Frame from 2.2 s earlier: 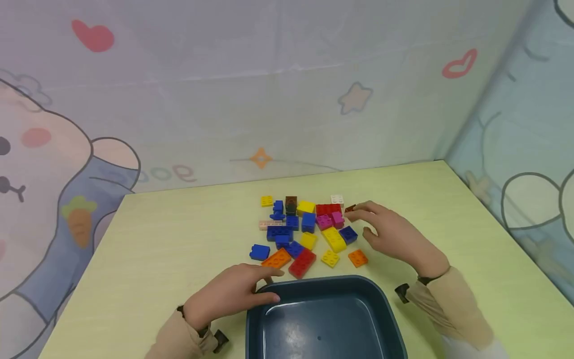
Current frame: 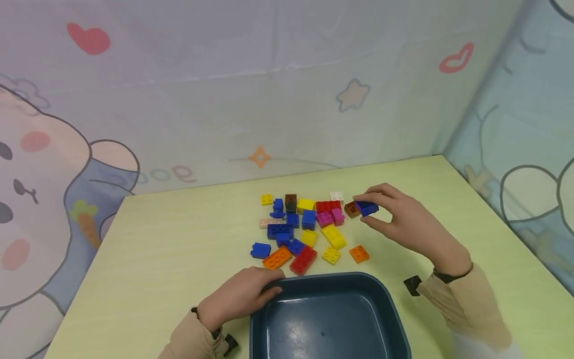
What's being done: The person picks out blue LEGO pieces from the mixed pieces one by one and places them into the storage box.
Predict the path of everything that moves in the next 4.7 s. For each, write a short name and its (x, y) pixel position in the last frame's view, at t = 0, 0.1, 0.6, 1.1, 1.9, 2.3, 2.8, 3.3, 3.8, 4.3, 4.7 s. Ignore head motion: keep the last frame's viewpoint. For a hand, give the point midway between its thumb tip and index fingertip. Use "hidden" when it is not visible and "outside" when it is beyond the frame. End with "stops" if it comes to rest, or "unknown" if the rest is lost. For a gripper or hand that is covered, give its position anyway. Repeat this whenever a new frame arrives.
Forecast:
dark blue square LEGO brick: (366, 207) (359, 211) (318, 237) (299, 261) (279, 327) (279, 345) (281, 346) (283, 345) (281, 338) stops
right hand: (360, 209) (355, 212) (319, 241) (300, 263) (283, 318) (284, 333) (286, 334) (287, 333) (277, 321) (276, 308) (280, 261)

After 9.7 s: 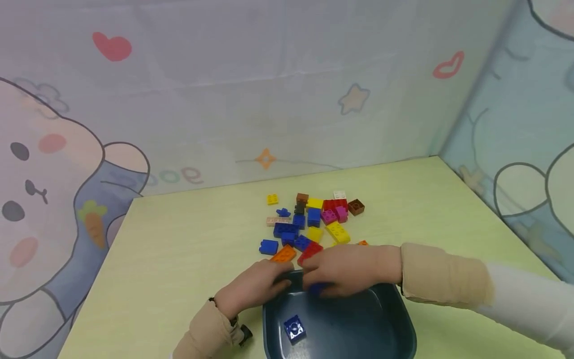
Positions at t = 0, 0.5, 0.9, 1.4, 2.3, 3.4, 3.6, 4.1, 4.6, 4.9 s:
small blue LEGO brick: (317, 288) (321, 310) hidden hidden (327, 305) stops
left hand: (300, 275) (300, 275) (300, 274) (300, 274) (300, 274) (300, 275) (300, 275) (289, 248) (285, 246) (284, 247)
right hand: (320, 285) (326, 304) (329, 303) (329, 305) (356, 259) (373, 273) stops

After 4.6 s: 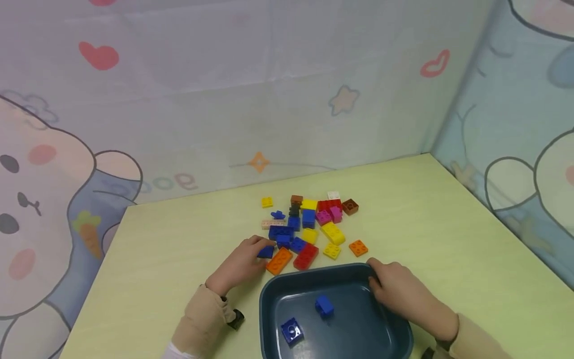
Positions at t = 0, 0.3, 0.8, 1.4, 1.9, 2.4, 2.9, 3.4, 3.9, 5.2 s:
wide blue LEGO brick: (265, 252) (265, 252) (264, 254) (296, 288) (299, 314) (298, 313) (298, 313) (293, 314) stops
left hand: (281, 248) (280, 249) (280, 248) (309, 280) (307, 303) (306, 303) (307, 303) (297, 241) (293, 213) (306, 217)

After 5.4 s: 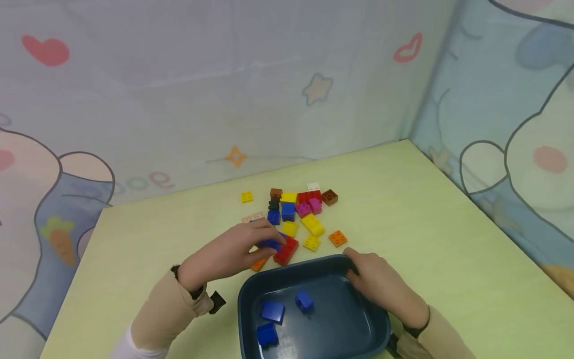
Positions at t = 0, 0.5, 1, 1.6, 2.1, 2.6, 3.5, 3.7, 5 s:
blue cross-shaped LEGO piece: (272, 244) (279, 308) hidden hidden hidden (292, 341) stops
left hand: (288, 245) (294, 301) (303, 328) (313, 342) (314, 342) (290, 283) (274, 229) (277, 231) (276, 224)

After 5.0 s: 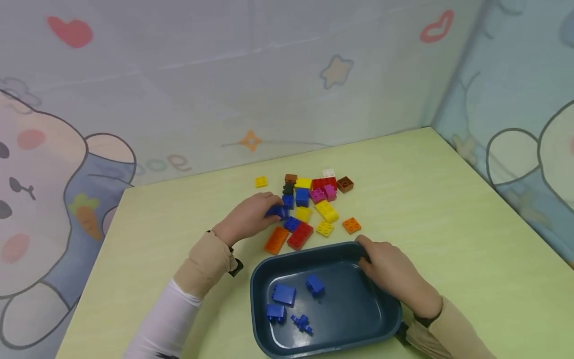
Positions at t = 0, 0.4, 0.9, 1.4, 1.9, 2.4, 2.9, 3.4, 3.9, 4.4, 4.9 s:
narrow blue LEGO brick: (276, 211) (279, 214) (294, 239) (315, 277) (327, 304) (330, 323) stops
left hand: (290, 211) (293, 215) (306, 238) (325, 271) (335, 295) (337, 312) (340, 314) (339, 315) (344, 303) (325, 277) (303, 208)

